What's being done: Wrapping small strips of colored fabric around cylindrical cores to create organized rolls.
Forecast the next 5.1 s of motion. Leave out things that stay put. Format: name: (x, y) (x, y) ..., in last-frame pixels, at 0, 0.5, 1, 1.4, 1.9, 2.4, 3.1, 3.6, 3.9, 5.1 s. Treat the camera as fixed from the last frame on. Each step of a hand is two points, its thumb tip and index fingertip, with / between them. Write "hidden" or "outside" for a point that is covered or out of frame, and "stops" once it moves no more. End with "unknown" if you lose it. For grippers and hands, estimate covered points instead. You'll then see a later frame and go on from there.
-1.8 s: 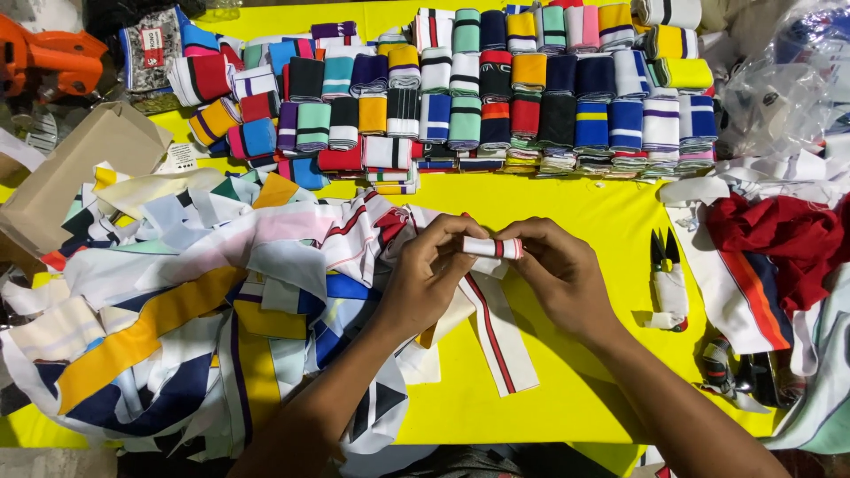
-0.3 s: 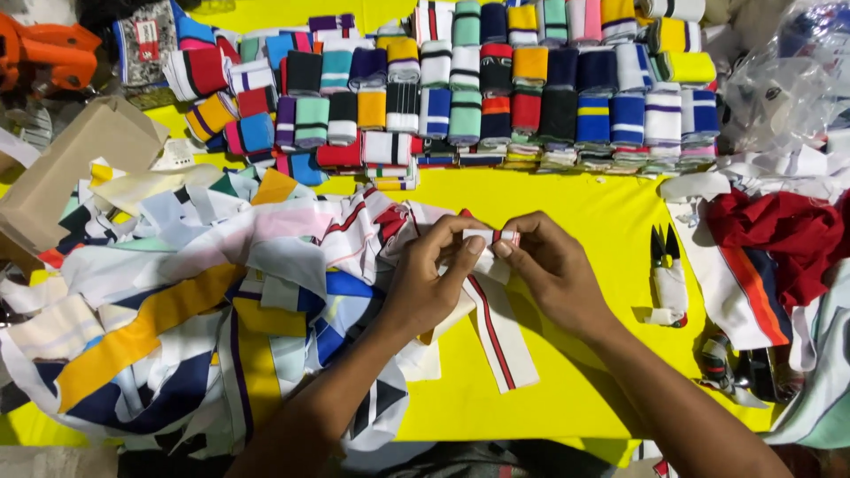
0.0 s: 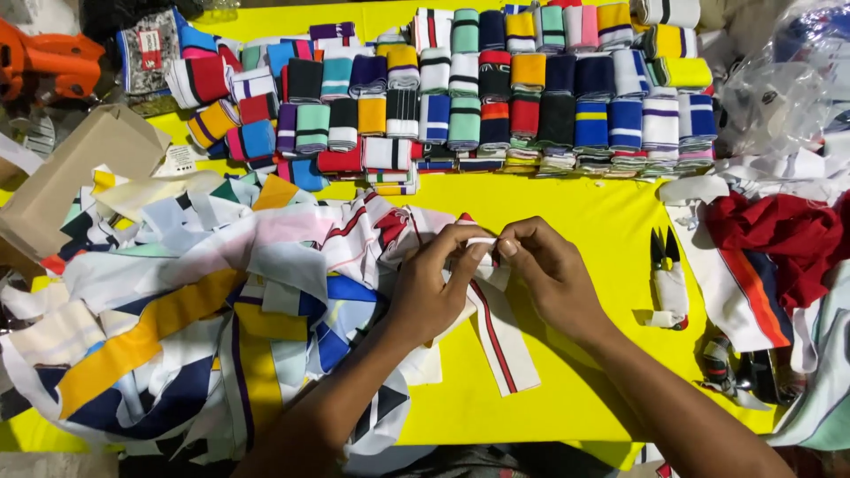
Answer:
left hand: (479, 244)/(490, 235) (485, 249)/(494, 242) (483, 250)/(489, 238) (486, 253)/(490, 240) (479, 246)/(485, 241) (483, 255)/(488, 240) (457, 234)/(487, 233) (486, 252)/(480, 210) (494, 259)/(486, 220) (485, 250)/(480, 238)

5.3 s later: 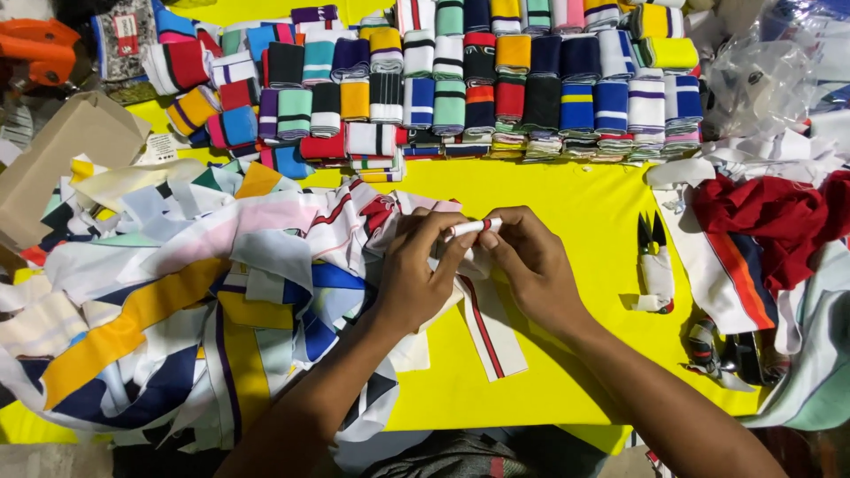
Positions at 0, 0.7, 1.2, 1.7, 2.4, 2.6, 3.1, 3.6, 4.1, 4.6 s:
white fabric strip with red stripe: (473, 228) (475, 228) (477, 222) (476, 241) (480, 228) (473, 228) (467, 233) (474, 222) (482, 235) (485, 241)
left hand: (468, 234)/(469, 229) (466, 234)/(469, 229) (463, 236)/(466, 219) (441, 230)/(471, 222) (464, 233)/(471, 228) (453, 228)/(461, 220) (461, 234)/(460, 235) (457, 228)/(463, 219) (460, 237)/(475, 225) (468, 246)/(475, 223)
right hand: (494, 239)/(483, 229) (491, 243)/(480, 233) (491, 240)/(480, 227) (505, 238)/(489, 223) (491, 238)/(481, 228) (486, 242)/(476, 236) (478, 247)/(468, 244) (489, 233)/(478, 225) (499, 242)/(490, 221) (507, 237)/(488, 227)

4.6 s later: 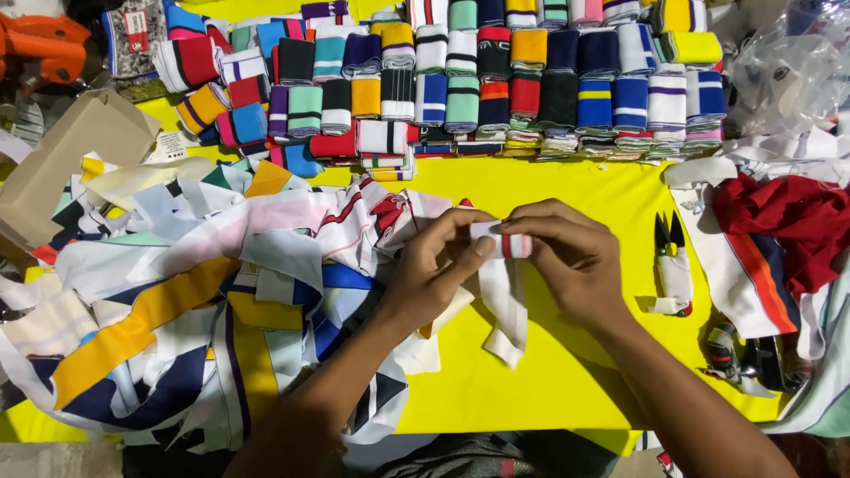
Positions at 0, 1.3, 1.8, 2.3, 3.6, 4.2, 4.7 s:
white fabric strip with red stripe: (501, 243) (488, 232) (496, 226) (494, 241) (480, 235) (491, 236) (488, 239)
left hand: (484, 248)/(490, 224) (489, 244)/(482, 229) (479, 246)/(477, 226) (480, 245)/(477, 233) (475, 237)/(476, 229) (474, 241)/(480, 228) (476, 238)/(477, 212)
right hand: (524, 238)/(504, 228) (503, 244)/(491, 232) (510, 240)/(498, 225) (526, 233)/(506, 222) (496, 245)/(482, 233) (512, 242)/(502, 223) (523, 244)/(501, 224)

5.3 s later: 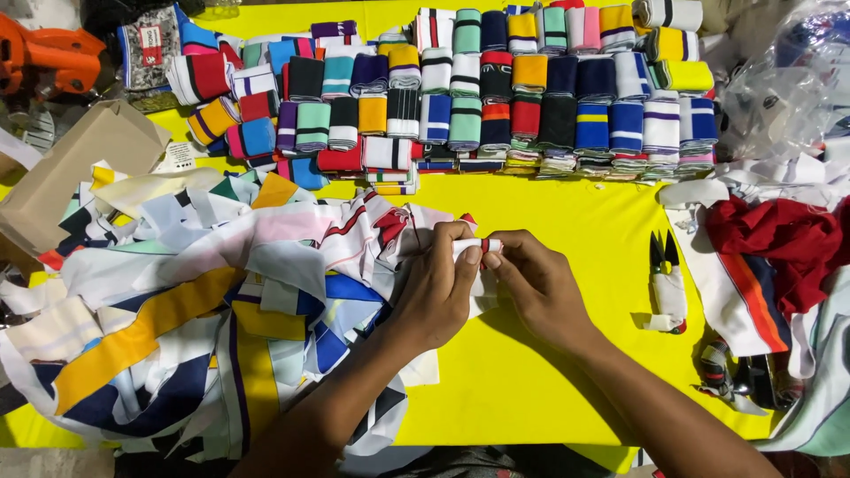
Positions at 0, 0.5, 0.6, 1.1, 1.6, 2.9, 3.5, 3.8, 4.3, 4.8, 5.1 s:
white fabric strip with red stripe: (477, 247) (483, 245) (486, 244) (488, 248) (489, 257) (490, 239) (490, 252) (491, 243) (490, 238) (549, 205) (691, 116)
left hand: (472, 251)/(474, 238) (480, 257)/(480, 242) (482, 260)/(480, 243) (481, 256)/(481, 242) (464, 245)/(476, 244) (479, 250)/(477, 236) (464, 237)/(477, 228) (481, 248)/(477, 219) (484, 245)/(482, 232) (495, 257)/(485, 227) (608, 282)/(617, 260)
right hand: (495, 260)/(480, 250) (498, 257)/(487, 241) (502, 254)/(491, 238) (504, 259)/(491, 238) (534, 267)/(505, 242) (500, 257)/(487, 240) (507, 258)/(494, 235) (507, 256)/(491, 234) (502, 254)/(498, 232) (572, 214)/(571, 194) (716, 126)/(756, 112)

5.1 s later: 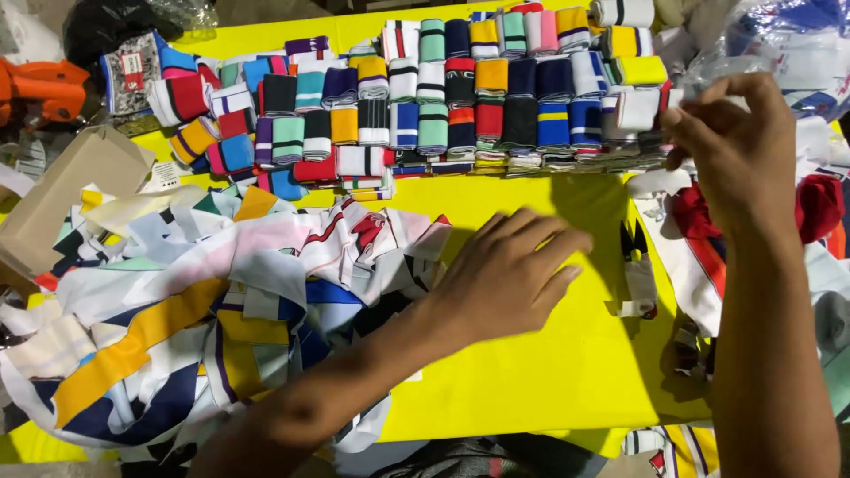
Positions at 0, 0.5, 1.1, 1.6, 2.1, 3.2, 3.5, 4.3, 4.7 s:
left hand: (574, 271)/(581, 250) (588, 149)/(611, 115) (610, 143)/(633, 101) (625, 146)/(634, 100) (623, 148)/(637, 99) (624, 123)/(626, 99) (624, 122)/(625, 103) (433, 215)/(444, 196) (434, 230)/(444, 219)
right hand: (672, 117)/(705, 101) (666, 99)/(662, 90) (671, 110)/(663, 96) (665, 120)/(670, 90) (667, 136)/(667, 99) (665, 105)/(661, 95) (662, 117)/(660, 98) (469, 258)/(460, 237) (462, 251)/(457, 245)

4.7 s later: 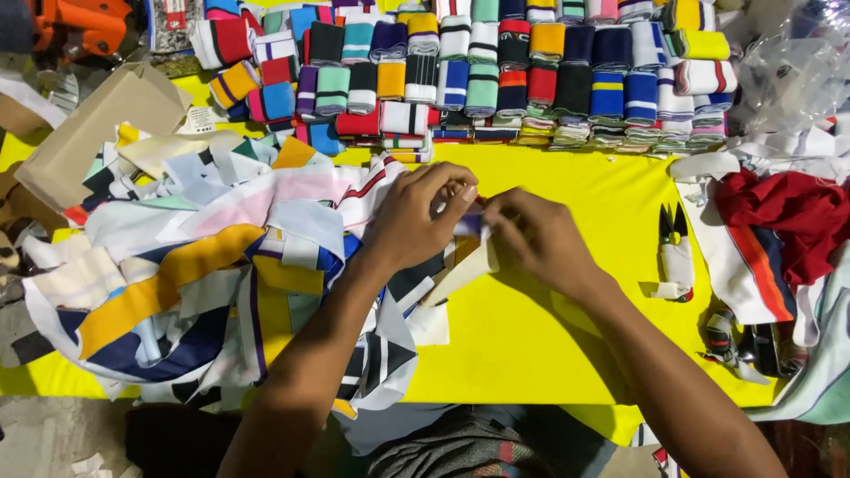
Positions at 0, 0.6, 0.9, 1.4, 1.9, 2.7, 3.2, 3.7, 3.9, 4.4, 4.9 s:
white fabric strip with navy-purple patches: (475, 219) (574, 156) (566, 178) (595, 216) (528, 238) (515, 226) (519, 225) (514, 228) (517, 225) stops
left hand: (469, 194)/(478, 185) (470, 204)/(467, 190) (568, 220)/(572, 213) (577, 243)/(600, 234) (534, 215)/(525, 125) (514, 199)/(514, 183) (518, 196)/(518, 180) (520, 198)/(521, 193) stops
right hand: (492, 220)/(487, 214) (676, 142)/(674, 150) (608, 159)/(600, 157) (610, 159)/(606, 158) (564, 184)/(563, 158) (534, 200)/(522, 174) (541, 200)/(542, 189) (534, 203)/(527, 199) (531, 209)/(525, 193) (533, 207)/(529, 190) (536, 208)/(532, 191)

